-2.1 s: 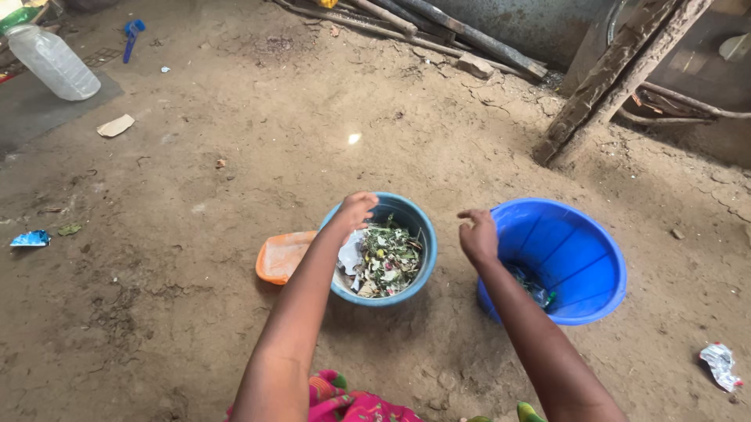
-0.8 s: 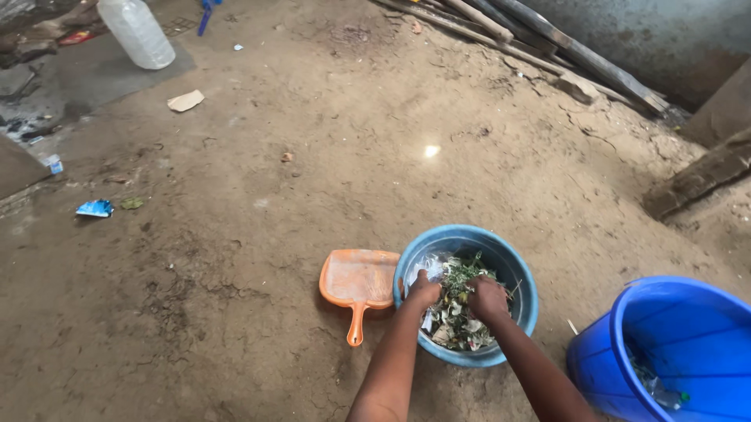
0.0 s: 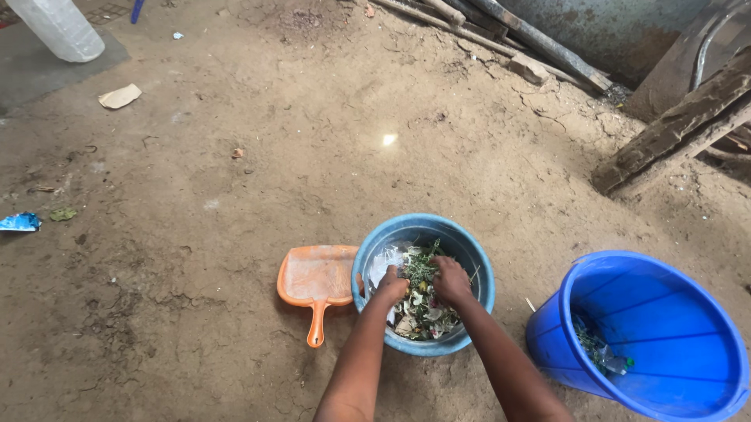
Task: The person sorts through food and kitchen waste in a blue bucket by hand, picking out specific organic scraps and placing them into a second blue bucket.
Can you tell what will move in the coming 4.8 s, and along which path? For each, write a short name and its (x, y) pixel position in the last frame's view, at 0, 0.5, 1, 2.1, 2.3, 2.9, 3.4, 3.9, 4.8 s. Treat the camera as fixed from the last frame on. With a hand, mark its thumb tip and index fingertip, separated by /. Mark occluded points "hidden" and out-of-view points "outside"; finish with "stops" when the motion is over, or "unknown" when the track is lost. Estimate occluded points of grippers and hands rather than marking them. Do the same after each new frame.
long leafy green sprigs: (420, 268) (418, 259) (425, 264) (422, 267) (421, 271) (421, 266) (431, 257) (434, 257) (471, 261)
left hand: (406, 281)/(395, 267) (405, 272)/(387, 255) (415, 256)/(413, 261) (400, 240)/(406, 244) (393, 242)/(399, 245) (391, 232)/(399, 235) (408, 221)/(414, 225) (400, 227)/(407, 234) (436, 247)/(435, 248)
right hand: (438, 276)/(432, 260) (434, 271)/(431, 262) (429, 283)/(423, 277) (434, 282)/(434, 273) (442, 283)/(441, 271) (451, 278)/(442, 261) (431, 288)/(425, 280) (461, 277)/(460, 266) (513, 269)/(517, 258)

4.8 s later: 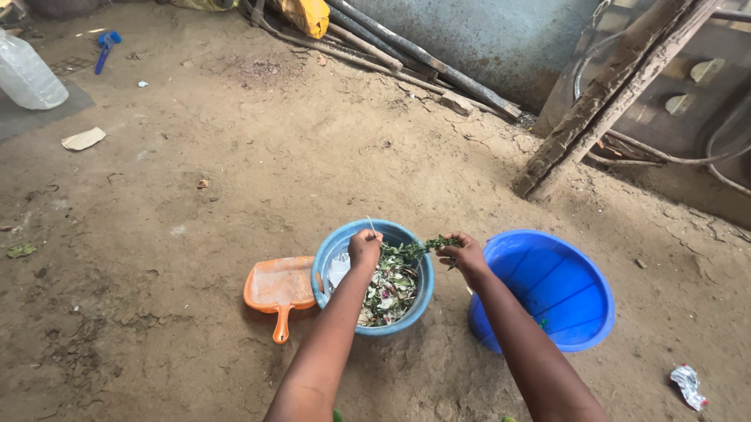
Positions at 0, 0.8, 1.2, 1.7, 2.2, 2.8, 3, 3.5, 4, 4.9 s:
long leafy green sprigs: (412, 250) (519, 275) (532, 284) (515, 307) stops
left hand: (381, 237)/(380, 238) (498, 268)/(498, 271) (524, 278)/(522, 282) (505, 283)/(501, 281) (519, 278)/(516, 276) (423, 227)/(424, 213) (393, 230)/(386, 213) (352, 233)/(345, 228) (376, 241)/(366, 236) (357, 241)/(357, 242)
right hand: (443, 248)/(445, 239) (544, 268)/(541, 258) (534, 285)/(529, 276) (522, 301)/(516, 289) (522, 287)/(517, 276) (504, 245)/(501, 234) (463, 240)/(458, 230) (412, 258)/(410, 251) (388, 262)/(385, 254) (380, 254)/(382, 240)

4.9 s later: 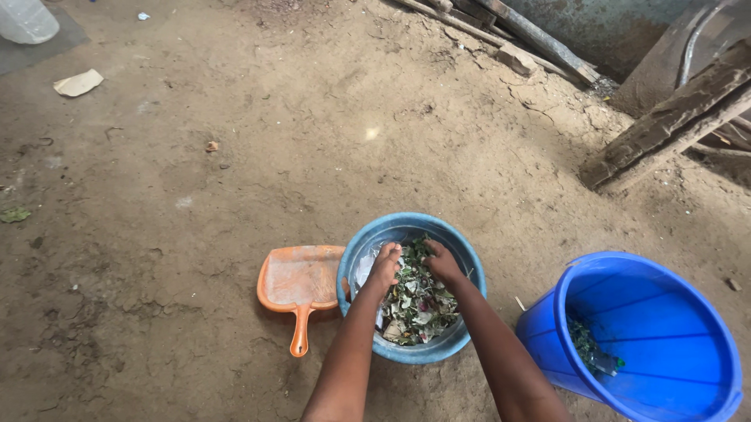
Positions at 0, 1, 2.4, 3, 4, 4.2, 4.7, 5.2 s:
small clump of green leaves: (412, 254) (413, 264) (492, 266) (607, 294) (580, 334) (576, 338) (575, 345) hidden
left hand: (398, 246)/(396, 243) (401, 257)/(401, 253) (479, 261)/(479, 260) (591, 299)/(586, 298) (575, 290)/(558, 300) (576, 289)/(558, 299) (608, 286)/(601, 297) (504, 253)/(499, 266)
right hand: (423, 260)/(424, 241) (434, 269)/(428, 262) (522, 275)/(510, 257) (612, 287)/(604, 264) (582, 326)/(580, 325) (583, 325)/(576, 320) (586, 312)/(579, 309) (584, 281)/(577, 269)

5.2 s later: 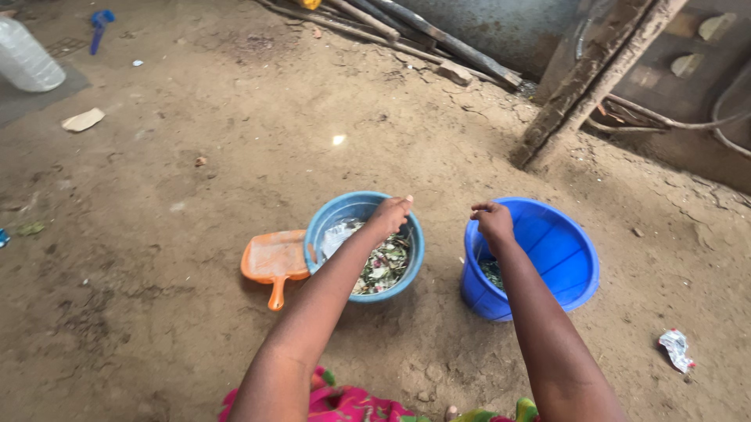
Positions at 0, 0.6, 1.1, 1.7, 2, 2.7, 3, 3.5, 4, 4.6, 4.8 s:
left hand: (412, 198)/(413, 211) (348, 207)/(351, 220) (354, 218)/(356, 222) (354, 218)/(355, 225) (351, 221)/(352, 225) (349, 226)/(346, 228) (352, 227)/(351, 231) (366, 237)/(365, 247) (363, 235)/(360, 239) stops
right hand: (476, 216)/(472, 208) (391, 224)/(386, 220) (390, 237)/(387, 234) (387, 251)/(382, 246) (384, 241)/(377, 235) (368, 245)/(356, 234) (377, 237)/(366, 230) (372, 245)/(368, 244) (379, 245)/(371, 238) (371, 243)/(366, 233) (370, 245)/(367, 235)

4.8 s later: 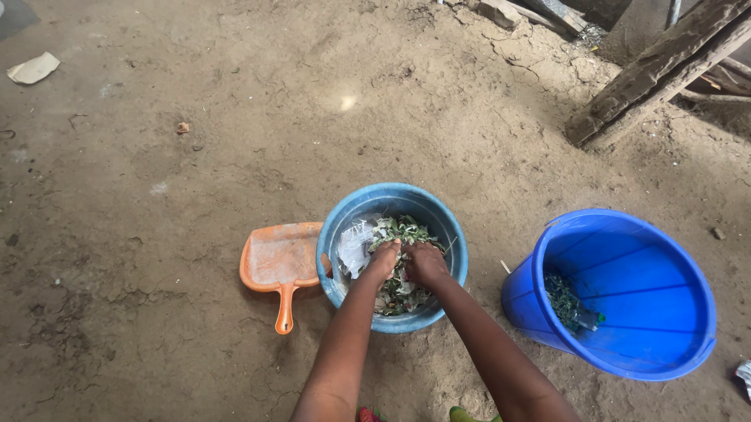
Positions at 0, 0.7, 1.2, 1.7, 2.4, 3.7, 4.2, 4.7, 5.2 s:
small pinkish peel scrap: (404, 250) (404, 245) (417, 242) (442, 240) (533, 251) hidden hidden hidden hidden
left hand: (397, 241)/(396, 245) (405, 242)/(407, 247) (415, 239)/(416, 237) (439, 237)/(435, 237) (530, 252)/(525, 250) (475, 242)/(478, 237) (386, 261)/(389, 260) (397, 272)/(401, 266) (394, 271)/(397, 266)
right hand: (409, 265)/(404, 250) (405, 253)/(408, 255) (426, 249)/(414, 234) (448, 245)/(444, 241) (540, 254)/(538, 251) (536, 240)/(530, 228) (428, 265)/(421, 263) (414, 293)/(406, 277) (414, 271)/(408, 259)

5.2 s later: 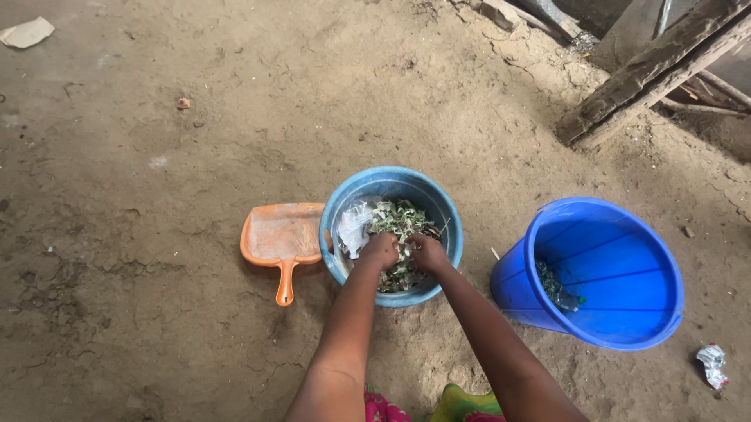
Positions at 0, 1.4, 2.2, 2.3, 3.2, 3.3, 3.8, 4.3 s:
small white peel scrap: (405, 249) (412, 237) (429, 235) (437, 232) (549, 237) (550, 246) (543, 266) hidden
left hand: (394, 250)/(397, 247) (400, 238)/(403, 235) (420, 234)/(423, 233) (431, 228)/(432, 225) (543, 238)/(550, 239) (544, 246)/(553, 250) (549, 254)/(542, 256) (557, 258)/(556, 258)
right hand: (413, 253)/(407, 241) (418, 258)/(410, 248) (434, 237)/(430, 233) (443, 233)/(438, 231) (557, 239)/(556, 236) (557, 247)/(555, 244) (544, 261)/(543, 259) (546, 254)/(543, 253)

